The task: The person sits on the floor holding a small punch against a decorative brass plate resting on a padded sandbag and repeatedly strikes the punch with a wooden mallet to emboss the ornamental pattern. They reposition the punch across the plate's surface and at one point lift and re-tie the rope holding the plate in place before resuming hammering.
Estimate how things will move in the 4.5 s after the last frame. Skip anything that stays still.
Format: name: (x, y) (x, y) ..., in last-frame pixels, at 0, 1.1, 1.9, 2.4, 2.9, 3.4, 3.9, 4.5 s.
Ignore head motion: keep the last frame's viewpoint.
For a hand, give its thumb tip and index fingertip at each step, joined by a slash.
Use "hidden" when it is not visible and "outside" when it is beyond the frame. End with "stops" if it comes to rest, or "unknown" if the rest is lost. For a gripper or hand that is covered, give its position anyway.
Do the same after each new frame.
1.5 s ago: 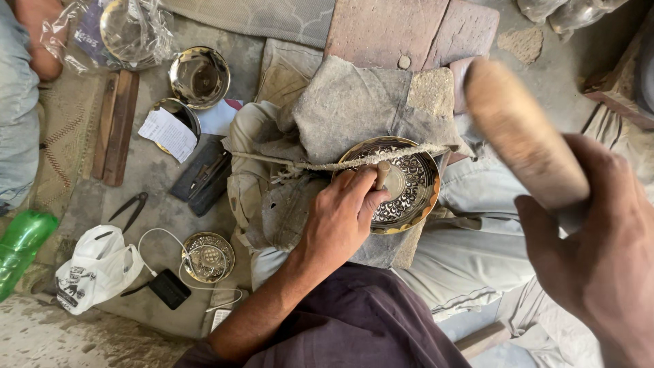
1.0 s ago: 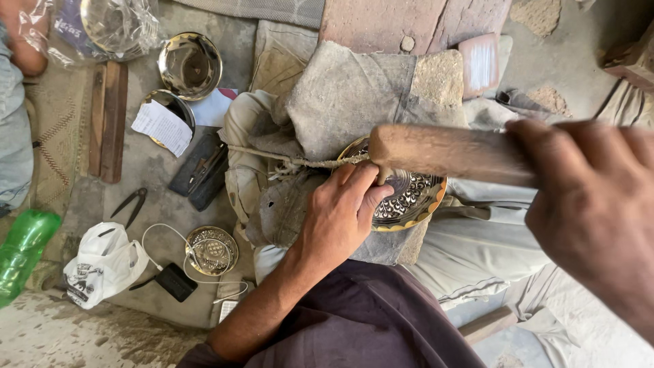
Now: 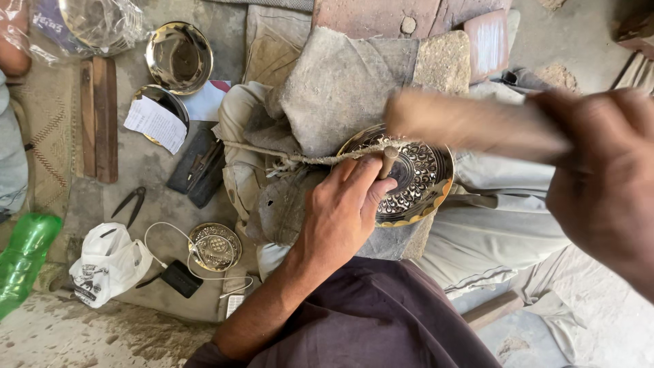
wooden mallet: (485, 128) (475, 142) (560, 107) (511, 156) (489, 184) (485, 196) (509, 203) (490, 205)
small punch: (387, 164) (388, 168) (394, 168) (395, 171) (398, 178) (396, 183) (404, 178) (402, 179)
left hand: (394, 182)/(387, 153) (394, 186)/(384, 161) (394, 190)/(388, 165) (393, 196)/(389, 168) (394, 199)/(388, 172) (395, 201)/(390, 179) stops
right hand: (563, 156)/(564, 101) (547, 166)/(549, 110) (555, 169)/(538, 134) (552, 186)/(536, 160) (551, 212)/(540, 184) (551, 215)/(544, 187) (550, 233)/(549, 196) (543, 236)/(546, 188)

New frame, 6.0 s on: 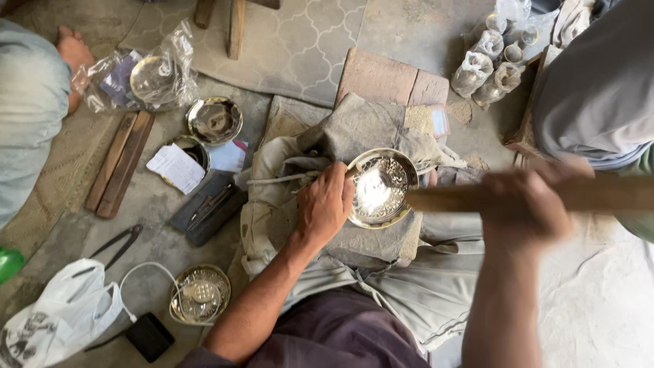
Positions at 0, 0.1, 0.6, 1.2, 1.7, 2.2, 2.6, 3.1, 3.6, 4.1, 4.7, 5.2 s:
wooden mallet: (557, 195) (532, 111) (476, 116) (497, 144) (501, 116) (491, 117) (493, 139) (470, 214) (427, 286) (414, 304) stops
small punch: (350, 173) (351, 173) (356, 178) (351, 182) (356, 181) (354, 181) (353, 179) (449, 192) (327, 169) (297, 184) hidden hidden
ornate brass plate: (380, 188) (379, 188) (382, 192) (382, 191) (385, 185) (385, 186) (383, 184) (376, 181) (368, 179) (369, 184) (380, 193) (351, 192)
knotted rope: (291, 179) (291, 179) (291, 179) (291, 179) (291, 179) (291, 179) (291, 179) (291, 179) (291, 179) (288, 176) (284, 173) (353, 155)
left hand: (351, 175)/(344, 177) (350, 177)/(342, 178) (353, 183)/(346, 181) (350, 185)/(342, 185) (353, 185)/(343, 187) (351, 185)/(342, 186) (351, 184)/(343, 182) (433, 179)/(421, 184) (334, 169)/(330, 163) (299, 180)/(300, 166) (278, 162)/(276, 146) (310, 159)/(312, 149)
right hand: (536, 178)/(553, 175) (475, 129)/(495, 116) (440, 139)/(440, 128) (474, 148)/(478, 139) (493, 114)/(502, 105) (497, 123)/(508, 107) (480, 135)/(481, 122) (447, 236)/(486, 223) (420, 277)/(438, 269) (383, 190)/(397, 194) (414, 186)/(414, 201) (386, 179)/(389, 196)

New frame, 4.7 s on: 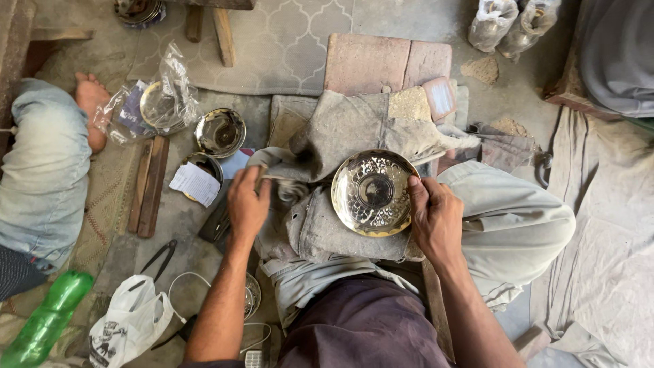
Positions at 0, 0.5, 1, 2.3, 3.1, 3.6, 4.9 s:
wooden mallet: (435, 305) (435, 305) (435, 305) (435, 305) (474, 266) (485, 223) (483, 252)
small punch: hidden hidden (259, 200) (319, 183) (349, 184) (399, 200) (397, 212)
ornate brass plate: (375, 192) (342, 195) (369, 198) (370, 180) stops
knotted rope: (281, 181) (333, 160) (331, 179) (358, 162) stops
left hand: (271, 172)/(266, 156) (284, 175)/(286, 165) (269, 205)/(261, 189) (335, 188)/(318, 171) (363, 197)/(353, 176) (385, 218)/(394, 194) (379, 225)/(388, 209)
right hand: (414, 179)/(418, 194) (380, 177)/(388, 192) (403, 172)/(411, 189) (410, 174)/(430, 153) (470, 293)/(485, 269) (482, 268)/(497, 241) (468, 295)/(481, 262)

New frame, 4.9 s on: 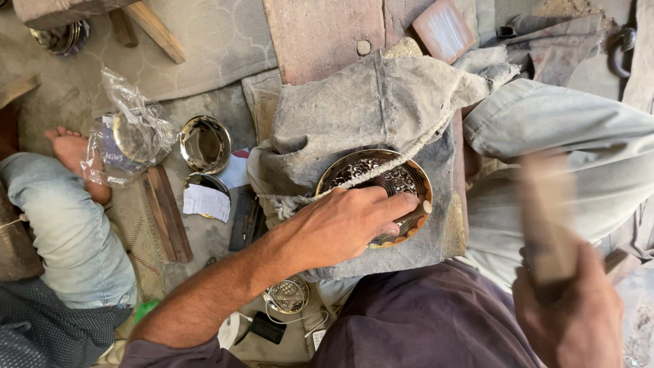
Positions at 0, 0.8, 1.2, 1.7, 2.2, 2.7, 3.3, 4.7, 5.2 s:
wooden mallet: (549, 230) (498, 232) (471, 284) (471, 284) (471, 284) (471, 284) (471, 284) hidden hidden
small punch: (419, 210) (417, 213) (309, 138) (296, 48) (316, 60) (340, 73) (341, 167) (335, 216) (329, 237)
ornate brass plate: (374, 198) (374, 198) (373, 208) (366, 180) (382, 190) (382, 212) (382, 193) stops
ragged gray cloth: (363, 107) (363, 107) (363, 107) (357, 82) (360, 95) (362, 106) stops
left hand: (399, 232)/(407, 209) (399, 235)/(411, 207) (301, 155)/(295, 140) (294, 62)/(292, 51) unknown
right hand: (533, 274)/(547, 232) (532, 273)/(539, 231) (424, 187)/(446, 167) (400, 135)/(430, 146) (418, 154)/(448, 168) (414, 173)/(440, 188) (414, 149)/(442, 133) (424, 176)/(436, 155) (550, 168)/(560, 148)

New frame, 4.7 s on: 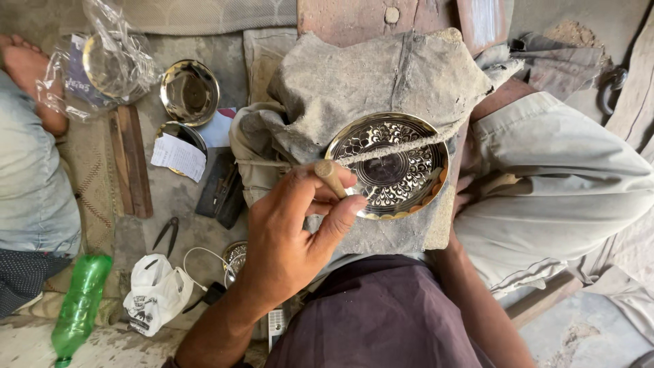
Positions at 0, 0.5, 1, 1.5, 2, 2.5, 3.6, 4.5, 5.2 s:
wooden mallet: hidden hidden (569, 295) (597, 214) (551, 209) (496, 214) (490, 241) (565, 279) (555, 236)
small punch: (331, 179) (319, 202) (383, 169) (429, 177) (435, 187) (434, 184) (432, 194) stops
left hand: (357, 202)/(343, 183) (340, 226)/(325, 209) (388, 212)/(379, 184) (403, 206)/(416, 177) (404, 206)/(418, 181) (407, 208)/(415, 184) (404, 211)/(421, 190) (411, 207)/(425, 182) (405, 210)/(423, 182)
right hand: (415, 169)/(429, 151) (533, 182)/(546, 164) (541, 221)/(557, 207) (537, 252)/(571, 228) (528, 246)/(570, 223) (511, 245)/(547, 223) (518, 281)/(555, 256) (535, 277)/(544, 269) (514, 272)/(523, 249)

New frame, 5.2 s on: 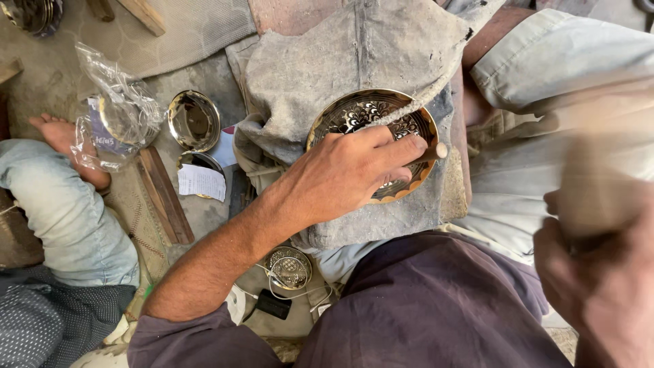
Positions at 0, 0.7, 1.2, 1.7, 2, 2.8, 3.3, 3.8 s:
wooden mallet: (603, 169) (587, 188) (512, 181) (528, 138) (421, 87) (577, 22) (522, 91) (522, 74)
small punch: (432, 152) (427, 151) (423, 149) (377, 142) (292, 152) (406, 116) (416, 115) (334, 156)
left hand: (409, 181)/(420, 147) (404, 178)/(416, 145) (402, 174)/(414, 141) (384, 162)/(377, 136) (304, 164)/(287, 147) (413, 140)/(396, 99) (412, 143)/(403, 106) (363, 156)/(342, 148)
right hand: (556, 221)/(558, 194) (554, 226)/(591, 190) (555, 218)/(573, 171) (533, 184)/(557, 133) (426, 144)/(450, 100) (537, 114)/(576, 58) (596, 88)/(591, 46) (571, 115)/(568, 32)

